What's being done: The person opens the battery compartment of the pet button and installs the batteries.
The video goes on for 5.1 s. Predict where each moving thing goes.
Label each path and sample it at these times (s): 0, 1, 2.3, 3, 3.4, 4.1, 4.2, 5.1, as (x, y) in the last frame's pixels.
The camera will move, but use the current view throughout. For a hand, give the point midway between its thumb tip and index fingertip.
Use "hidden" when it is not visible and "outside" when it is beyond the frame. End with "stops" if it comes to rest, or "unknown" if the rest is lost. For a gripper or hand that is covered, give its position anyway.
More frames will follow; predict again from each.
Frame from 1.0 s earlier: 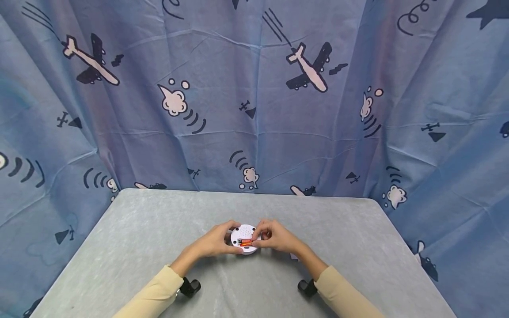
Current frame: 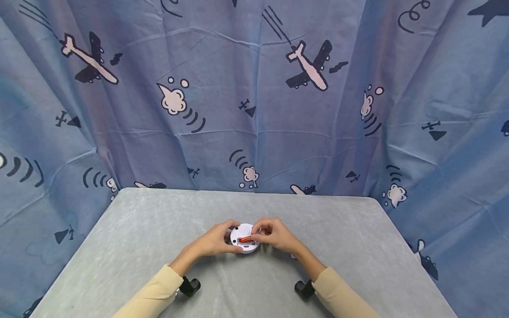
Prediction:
right hand: (262, 236) (262, 237) (256, 238) (258, 238) (256, 241) (252, 246) (251, 246) (260, 240)

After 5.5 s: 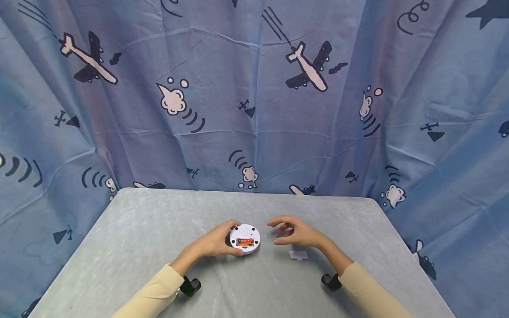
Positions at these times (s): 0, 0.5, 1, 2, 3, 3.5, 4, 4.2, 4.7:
white battery compartment cover: (299, 254) (299, 254) (299, 254) (303, 256) (282, 239) (252, 242) (246, 243) stops
right hand: (280, 232) (298, 239) (310, 249) (310, 256) (290, 239) (262, 243) (256, 243) stops

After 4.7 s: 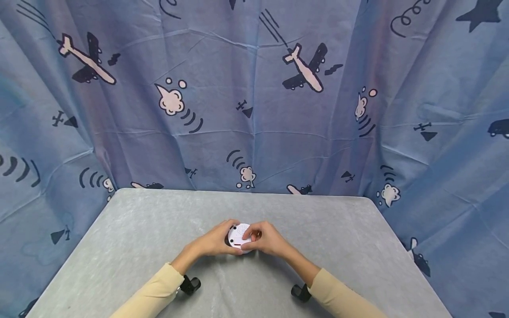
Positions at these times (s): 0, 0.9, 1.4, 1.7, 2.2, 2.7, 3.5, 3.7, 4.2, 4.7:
round white and blue pet button: (243, 238) (243, 238) (243, 237) (244, 236) (249, 233) stops
white battery compartment cover: (243, 241) (243, 241) (243, 240) (244, 239) (250, 235) (250, 233) (249, 231) (249, 231) hidden hidden
right hand: (252, 243) (250, 234) (250, 234) (250, 234) (256, 231) (255, 228) (253, 227) (252, 227) (255, 228) (258, 228)

